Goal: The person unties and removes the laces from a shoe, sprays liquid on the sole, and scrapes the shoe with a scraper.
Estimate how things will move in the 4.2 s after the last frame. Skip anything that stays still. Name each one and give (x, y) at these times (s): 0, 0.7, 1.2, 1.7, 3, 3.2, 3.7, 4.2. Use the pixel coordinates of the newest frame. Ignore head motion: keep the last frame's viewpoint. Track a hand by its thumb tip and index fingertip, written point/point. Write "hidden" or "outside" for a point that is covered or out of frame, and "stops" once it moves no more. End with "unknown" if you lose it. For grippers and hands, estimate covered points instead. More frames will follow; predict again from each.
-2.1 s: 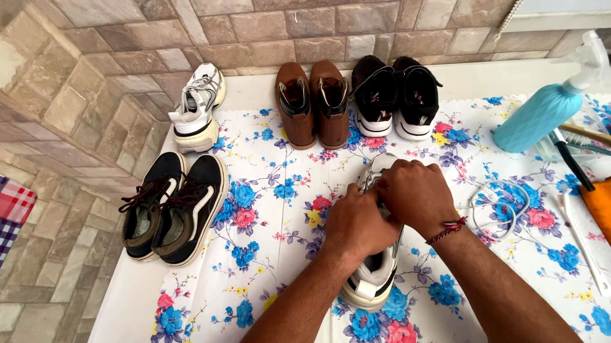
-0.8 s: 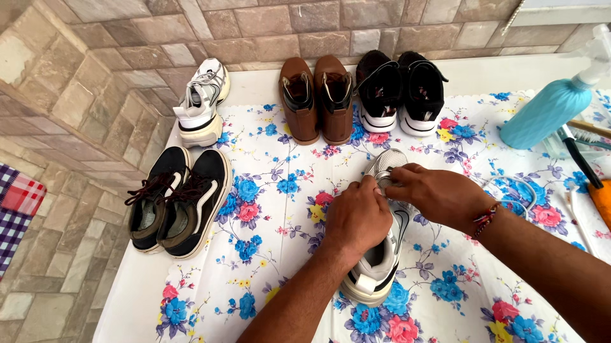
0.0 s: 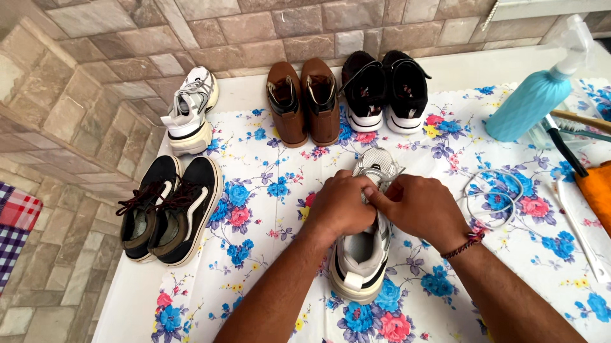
white shoelace: (489, 198) (488, 200) (401, 179) (402, 195) (468, 169) (451, 179) (385, 188) (399, 249)
left hand: (371, 202)/(376, 191) (373, 183)/(374, 185) (340, 165)/(341, 166) (391, 182)/(392, 174) (416, 250)/(399, 194) (447, 211)/(441, 173) (277, 164)/(301, 161) (238, 188)/(238, 185)
right hand: (371, 191)/(393, 199) (391, 192)/(395, 192) (398, 193)/(401, 193) (397, 192)/(391, 183) (482, 153)/(476, 143) (472, 147)/(465, 151) outside (597, 159)/(561, 167)

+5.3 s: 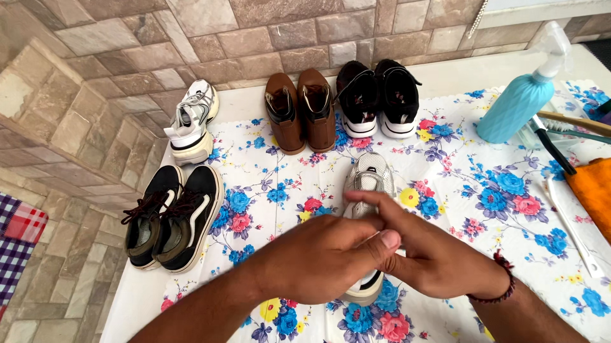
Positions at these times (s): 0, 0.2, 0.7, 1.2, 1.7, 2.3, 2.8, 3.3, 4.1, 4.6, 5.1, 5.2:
white and silver sneaker: (366, 221) (366, 221) (366, 221) (366, 221) (366, 221) (366, 221) (366, 221) (366, 221) (366, 221) (366, 219) (359, 208) (354, 201)
white shoelace: (376, 222) (374, 217) (426, 202) (510, 235) (503, 237) (610, 192) (571, 148) (490, 192) (477, 196) stops
left hand: (385, 226)/(368, 262) (308, 197)/(283, 229) (272, 143)/(270, 166) (471, 113)/(477, 117) (473, 206)/(516, 178) outside outside (465, 142)/(455, 145) (459, 150)/(464, 137) (392, 253)/(368, 247) (312, 266)/(318, 245) (296, 248)/(303, 232)
right hand: (372, 254)/(361, 205) (437, 230)/(418, 248) (610, 251)/(593, 273) unknown

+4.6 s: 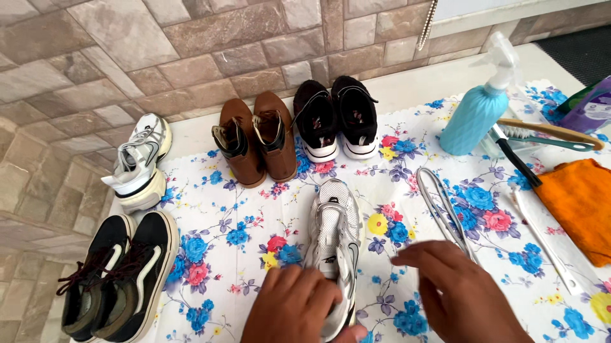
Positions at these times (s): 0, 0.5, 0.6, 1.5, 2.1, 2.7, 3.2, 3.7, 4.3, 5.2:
white and silver sneaker: (332, 257) (327, 241) (321, 234) (316, 236) (320, 235) (316, 235) (304, 236) (301, 236) (299, 236) (307, 225)
blue spray bottle: (477, 112) (477, 112) (477, 112) (477, 112) (477, 112) (477, 112) (477, 112) (473, 113) (447, 285) (400, 326)
left hand: (356, 306)/(330, 299) (276, 322)/(280, 297) (256, 302)/(262, 284) (294, 254)/(312, 223) (301, 261)/(290, 255) (292, 248)/(316, 242) (292, 263)/(322, 221) (297, 308)/(288, 258) (284, 267)/(268, 211) (285, 265)/(284, 207)
right hand: (422, 270)/(399, 254) (336, 268)/(332, 258) (326, 260)/(323, 252) (338, 241)/(326, 225) (367, 163)/(368, 179) (374, 172)/(371, 173) (383, 142)/(379, 146) (473, 77)/(496, 65) (435, 229)/(409, 218) (368, 330)/(369, 329)

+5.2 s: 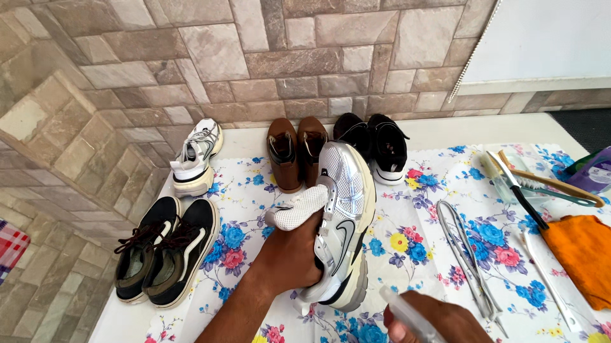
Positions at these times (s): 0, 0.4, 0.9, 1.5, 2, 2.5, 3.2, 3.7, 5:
white and silver sneaker: (339, 229) (334, 229) (344, 247) (333, 239) (334, 236) (332, 239) (331, 237) (340, 242) hidden
blue spray bottle: (415, 324) (418, 330) (452, 284) (435, 164) stops
white scraper brush with black handle: (516, 190) (516, 190) (516, 190) (516, 190) (516, 190) (516, 190) (533, 184) (455, 214) (363, 227)
left hand: (325, 252)/(333, 203) (334, 248)/(334, 194) (330, 267)/(342, 215) (331, 251)/(329, 207) (332, 229)/(331, 207) (325, 247)/(326, 209) (328, 252)/(330, 204) (334, 259)/(339, 209) unknown
right hand: (391, 315)/(389, 321) (388, 328)/(390, 329) (428, 213)/(415, 215) (440, 112)/(439, 118) (472, 165)/(498, 137) (524, 189)/(540, 193) (541, 201)/(543, 201) (481, 242)/(482, 225) (370, 282)/(368, 247)

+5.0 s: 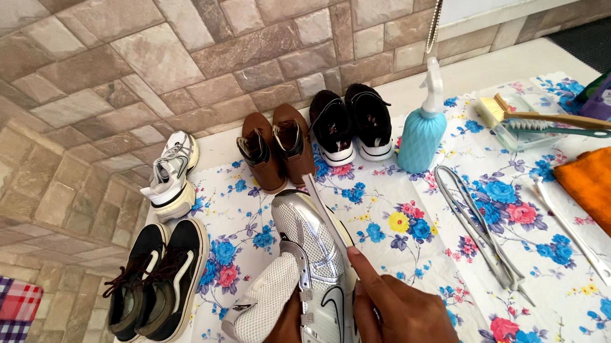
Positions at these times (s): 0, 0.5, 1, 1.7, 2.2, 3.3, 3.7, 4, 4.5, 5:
white and silver sneaker: hidden (328, 284) (320, 282) (313, 276) (312, 278) (331, 316) (333, 317) (334, 317) (338, 319) (343, 322)
white scraper brush with black handle: (342, 236) (357, 265) (342, 245) (318, 243) (330, 230) (320, 263) (317, 268) (314, 266) (343, 261) (359, 253)
right hand: (366, 290)/(355, 254) (399, 298)/(377, 256) (381, 272)/(362, 224) (372, 274)/(358, 240) (392, 223)/(381, 216) (398, 256)/(421, 250) (396, 256)/(421, 251) (401, 249)/(425, 246) (398, 251)/(417, 246) (408, 242)/(420, 242)

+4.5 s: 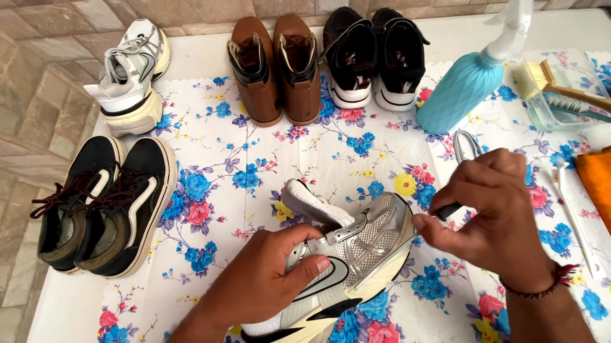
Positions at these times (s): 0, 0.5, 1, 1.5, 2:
white and silver sneaker: (332, 276) (338, 281) (339, 286) stops
white scraper brush with black handle: (420, 231) (432, 224) (455, 220) (467, 218) (474, 202)
left hand: (326, 259)/(326, 255) (327, 273)/(324, 265) (326, 282)/(323, 271) (325, 291)/(322, 281) (321, 287)/(318, 279)
right hand: (415, 213)/(438, 211) (428, 205)/(441, 207) (454, 193)/(468, 197) (472, 190)/(483, 194) (478, 179)/(488, 186)

